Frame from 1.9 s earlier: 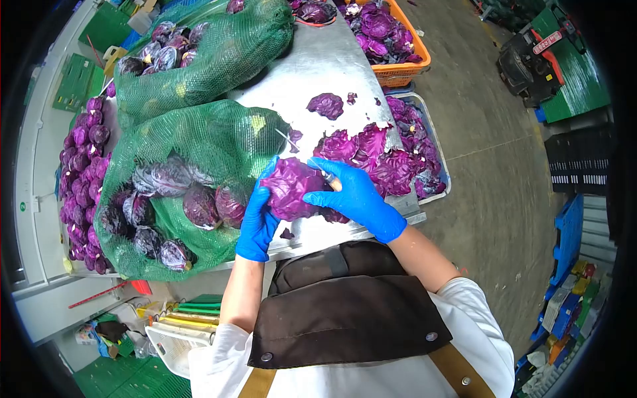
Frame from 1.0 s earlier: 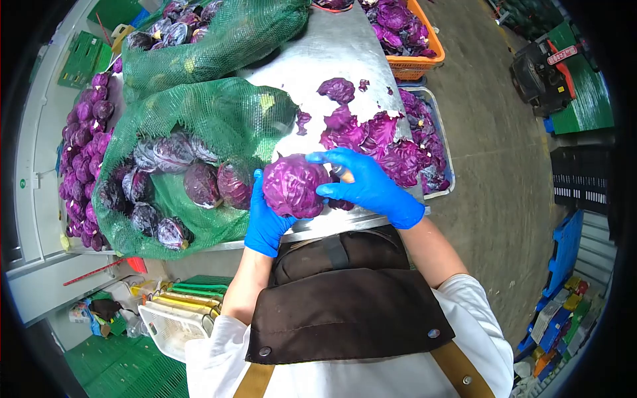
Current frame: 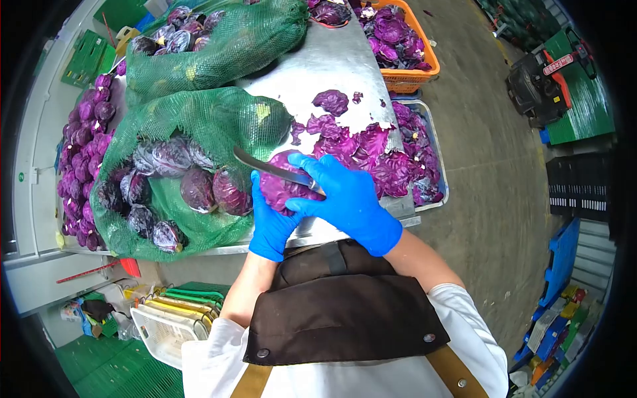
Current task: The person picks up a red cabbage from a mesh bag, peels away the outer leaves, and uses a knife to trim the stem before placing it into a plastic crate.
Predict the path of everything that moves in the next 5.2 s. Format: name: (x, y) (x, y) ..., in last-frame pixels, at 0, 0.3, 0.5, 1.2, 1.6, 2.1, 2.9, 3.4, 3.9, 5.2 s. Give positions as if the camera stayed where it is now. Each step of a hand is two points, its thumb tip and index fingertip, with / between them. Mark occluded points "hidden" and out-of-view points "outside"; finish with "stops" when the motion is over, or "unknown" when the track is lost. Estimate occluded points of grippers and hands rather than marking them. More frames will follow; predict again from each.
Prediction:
bright purple cabbage: (287, 182) (294, 184) (277, 181) (104, 200) (64, 196) (74, 213) hidden hidden hidden hidden
curved knife: (297, 178) (341, 180) (376, 152) (322, 159) (319, 154) (290, 163) (316, 190) (413, 203) (387, 175) (441, 185)
bunch of loose cabbage leaves: (363, 157) (363, 157) (363, 157) (363, 157) (363, 157) (363, 157) (363, 157) (363, 157) (354, 169) (423, 146)
left hand: (256, 173)/(287, 159) (259, 175)/(294, 162) (262, 180)/(292, 164) (88, 218)/(93, 195) (54, 214)/(59, 194) (62, 227)/(75, 215) (58, 186)/(59, 177) (301, 213)/(328, 145) (329, 171)/(338, 120) (333, 202)/(333, 182)
right hand: (299, 205)/(300, 160) (325, 184)/(321, 160) (349, 160)/(360, 132) (314, 182)/(314, 176) (303, 169)/(304, 165) (277, 182)/(278, 189) (302, 204)/(302, 200) (394, 212)/(404, 201) (373, 193)/(412, 166) (430, 184)/(431, 178)

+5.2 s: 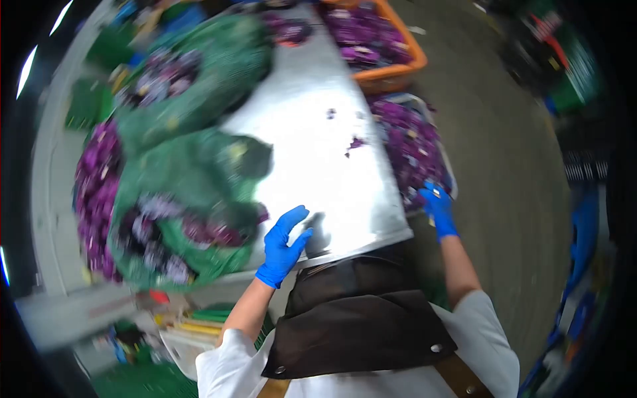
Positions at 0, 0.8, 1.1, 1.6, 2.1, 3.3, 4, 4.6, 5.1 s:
dark red cabbage: (198, 229) (198, 229) (193, 234) (222, 223) (307, 191) (307, 203) (299, 202) (297, 209) (299, 207)
curved knife: (434, 190) (240, 248) (252, 238) (251, 220) (347, 188) (332, 188) (313, 196) (348, 176) (330, 194)
left hand: (308, 231)/(305, 213) (188, 232)/(171, 233) (187, 228)/(186, 221) (205, 239)/(208, 220) (317, 209)/(285, 172) (320, 224)/(284, 183) (318, 221)/(284, 178) (311, 229)/(277, 190) (312, 227)/(279, 188)
right hand: (422, 191)/(424, 183) (251, 268)/(246, 260) (259, 262)/(256, 253) (235, 253)/(243, 221) (332, 196)/(345, 177) (332, 209)/(336, 181) (305, 209)/(318, 185) (336, 179)/(347, 177) (323, 196)/(333, 195)

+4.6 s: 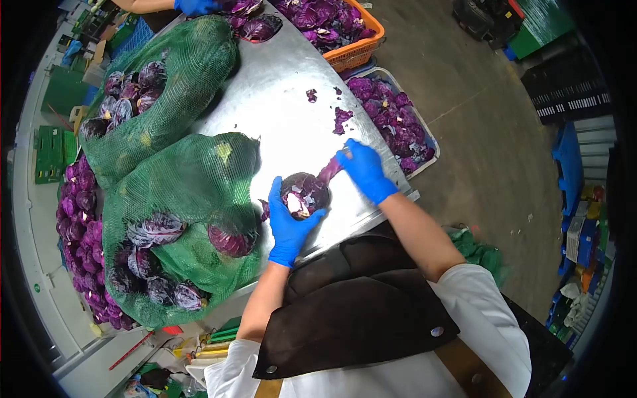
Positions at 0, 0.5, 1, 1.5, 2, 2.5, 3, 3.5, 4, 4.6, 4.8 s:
dark red cabbage: (304, 196) (306, 193) (319, 188) (317, 198) (318, 190) (323, 189) (301, 198) (313, 193) (318, 180) (311, 198) (314, 193)
curved knife: (345, 151) (334, 172) (328, 177) (358, 154) (345, 174) (328, 168) (367, 139) (341, 166) (323, 172) (339, 166) (332, 182)
left hand: (323, 213)/(277, 182) (324, 210)/(279, 179) (335, 210)/(298, 172) (328, 224)/(295, 181) (334, 220)/(289, 189) (342, 202)/(300, 168) (316, 221)/(279, 191) (329, 216)/(285, 180) (338, 188)/(307, 161) (330, 216)/(288, 186) (333, 215)/(290, 183)
right hand: (335, 156)/(344, 152) (328, 175)/(336, 173) (327, 189)/(330, 167) (350, 160)/(356, 157) (336, 182)/(344, 173) (325, 178)/(330, 160) (360, 150)/(365, 150) (324, 186)/(335, 173) (340, 184)/(341, 159) (320, 176)/(335, 169) (317, 203)/(329, 184)

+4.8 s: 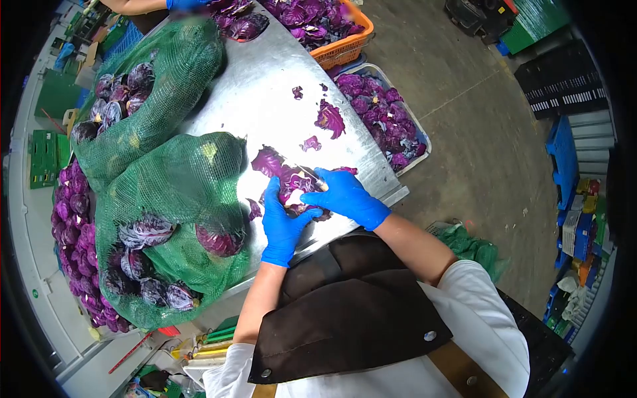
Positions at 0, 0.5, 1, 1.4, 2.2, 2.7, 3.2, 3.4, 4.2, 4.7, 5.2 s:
dark red cabbage: (300, 191) (299, 188) (301, 194) (300, 204) (304, 194) (305, 178) (303, 199) (305, 199) (299, 193) (288, 192) (280, 213)
curved knife: (317, 179) (333, 164) (304, 159) (338, 149) (326, 171) (301, 178) (318, 145) (329, 163) (324, 174) (314, 179) (329, 156)
left hand: (319, 212)/(276, 181) (314, 207)/(273, 179) (320, 205)/(283, 176) (312, 219)/(285, 189) (325, 212)/(277, 186) (326, 191)/(285, 166) (323, 221)/(282, 189) (323, 221)/(283, 189) (314, 211)/(268, 183) (300, 195)/(257, 188) (268, 224)/(257, 199)
right hand: (302, 201)/(315, 181) (325, 171)/(328, 168) (307, 183)/(309, 172) (329, 166)/(335, 163) (313, 188)/(325, 171) (319, 187)/(317, 157) (313, 157)/(324, 157) (313, 171)/(329, 156) (321, 197)/(324, 174) (312, 202)/(317, 176) (322, 169)/(327, 152)

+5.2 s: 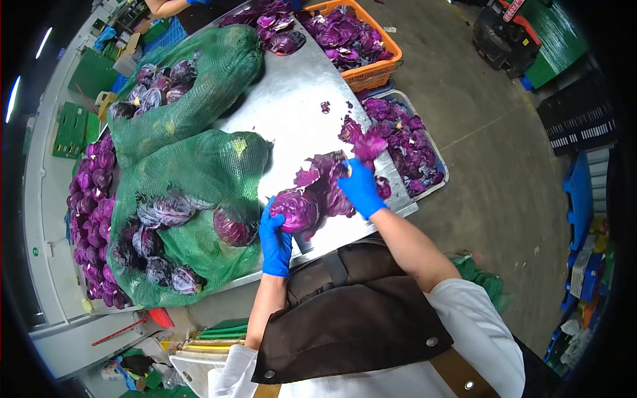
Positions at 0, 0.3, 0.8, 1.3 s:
dark red cabbage: (295, 211) (291, 203) (305, 210) (280, 205)
curved knife: (347, 167) (330, 166) (319, 190) (334, 161)
left hand: (283, 218)/(276, 196) (281, 215)/(268, 188) (291, 216)/(291, 196) (258, 214)/(276, 196)
right hand: (339, 179)/(346, 164) (318, 185)/(332, 178) (322, 199)/(332, 194) (320, 166)/(324, 144)

